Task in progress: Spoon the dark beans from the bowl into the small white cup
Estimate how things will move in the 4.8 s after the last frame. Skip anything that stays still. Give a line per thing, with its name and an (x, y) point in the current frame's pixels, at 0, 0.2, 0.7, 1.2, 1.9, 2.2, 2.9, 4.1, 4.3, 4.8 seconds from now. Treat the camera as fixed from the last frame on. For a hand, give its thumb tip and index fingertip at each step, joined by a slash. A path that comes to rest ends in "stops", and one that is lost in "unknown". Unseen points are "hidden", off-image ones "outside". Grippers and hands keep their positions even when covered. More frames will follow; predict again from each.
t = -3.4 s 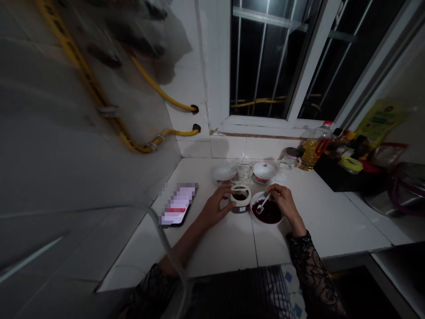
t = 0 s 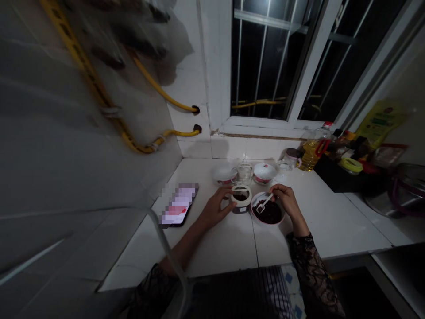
small white plastic spoon: (266, 202) (265, 202) (264, 206) (263, 207) (266, 204) (266, 204) (254, 188) (265, 201) (265, 200) (264, 204)
right hand: (273, 191)/(270, 193) (273, 192)/(270, 193) (271, 194)/(267, 196) (267, 198)/(265, 201) (273, 193)/(270, 194) (273, 192)/(270, 194) (265, 184)/(259, 185) (273, 191)/(270, 193) (272, 190)/(270, 192) (269, 193)/(265, 196)

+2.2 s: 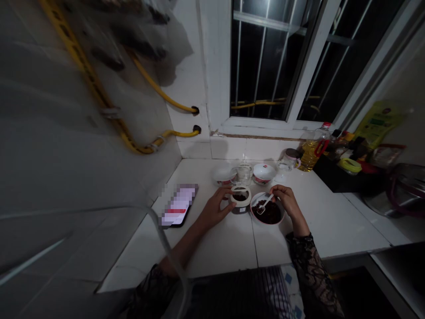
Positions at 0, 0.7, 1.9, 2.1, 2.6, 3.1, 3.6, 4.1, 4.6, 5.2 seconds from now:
small white plastic spoon: (266, 204) (253, 188) (265, 201) (265, 200) (264, 205) (265, 203) (266, 199) (249, 192) (261, 200) (262, 205)
right hand: (272, 192)/(270, 194) (264, 184)/(259, 185) (272, 191)/(270, 193) (272, 190)/(269, 192) (268, 193)/(265, 196) (271, 192)/(268, 194) (274, 188)/(272, 190) (257, 189)/(250, 190) (268, 193)/(262, 194) (265, 196)/(261, 200)

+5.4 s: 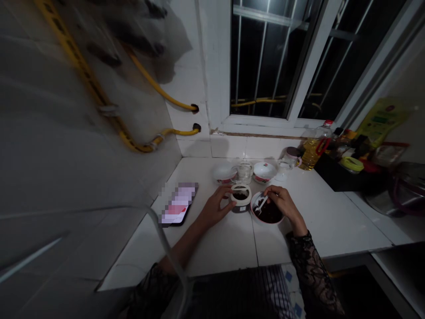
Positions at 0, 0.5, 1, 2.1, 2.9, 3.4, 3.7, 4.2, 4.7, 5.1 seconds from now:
small white plastic spoon: (262, 204) (264, 202) (265, 200) (267, 196) (267, 201) (266, 198) (267, 187) (247, 190) (265, 192) (260, 201)
right hand: (268, 194)/(264, 197) (272, 191)/(269, 193) (273, 190)/(271, 191) (275, 189)/(270, 191) (275, 190)/(272, 192) (275, 189)/(273, 191) (276, 180)/(273, 181) (254, 186)/(247, 189) (270, 185)/(264, 187) (263, 192)/(260, 195)

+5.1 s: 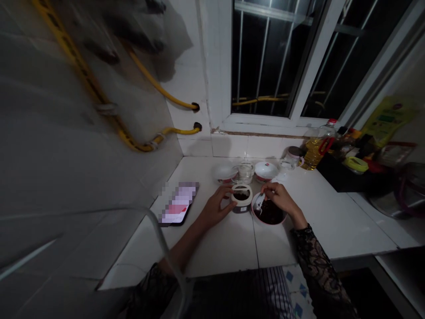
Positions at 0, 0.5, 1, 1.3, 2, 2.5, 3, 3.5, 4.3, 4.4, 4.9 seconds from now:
small white plastic spoon: (261, 201) (266, 198) (267, 197) (265, 195) (249, 191) (261, 200) (264, 201) (266, 199) (250, 191) (250, 191) (262, 201)
right hand: (264, 192)/(261, 195) (271, 187)/(268, 189) (273, 185)/(270, 187) (273, 185)/(270, 186) (258, 187)/(251, 190) (267, 191)/(262, 195) (268, 190)/(267, 192) (272, 187)/(270, 189) (258, 188)/(251, 189) (260, 188)/(252, 190) (266, 193)/(262, 197)

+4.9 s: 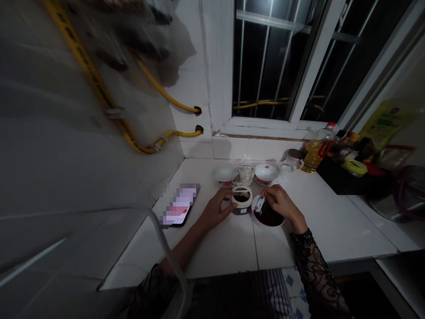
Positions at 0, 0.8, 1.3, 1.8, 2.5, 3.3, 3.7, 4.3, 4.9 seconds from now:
small white plastic spoon: (262, 203) (265, 202) (263, 191) (260, 190) (264, 205) (266, 202) (267, 200) (251, 192) (263, 203)
right hand: (266, 195)/(261, 198) (270, 191)/(268, 192) (272, 183)/(269, 184) (272, 185)/(265, 188) (268, 193)/(265, 196) (272, 191)/(269, 193) (274, 190)/(271, 191) (261, 187)/(255, 189) (268, 194)/(263, 197)

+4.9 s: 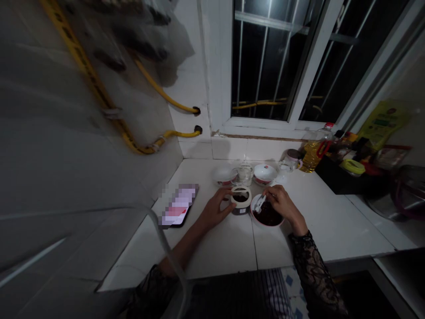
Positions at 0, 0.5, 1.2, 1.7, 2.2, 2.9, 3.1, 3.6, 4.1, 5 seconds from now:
small white plastic spoon: (262, 203) (265, 201) (266, 200) (265, 199) (249, 194) (262, 207) (263, 206) (264, 202) (262, 208) (265, 201)
right hand: (267, 194)/(262, 197) (271, 191)/(269, 192) (273, 190)/(271, 191) (273, 189)/(271, 189) (260, 191)/(252, 194) (264, 197)/(262, 202) (266, 196)/(265, 198) (272, 193)/(269, 194) (264, 198)/(264, 202) (273, 191)/(270, 193)

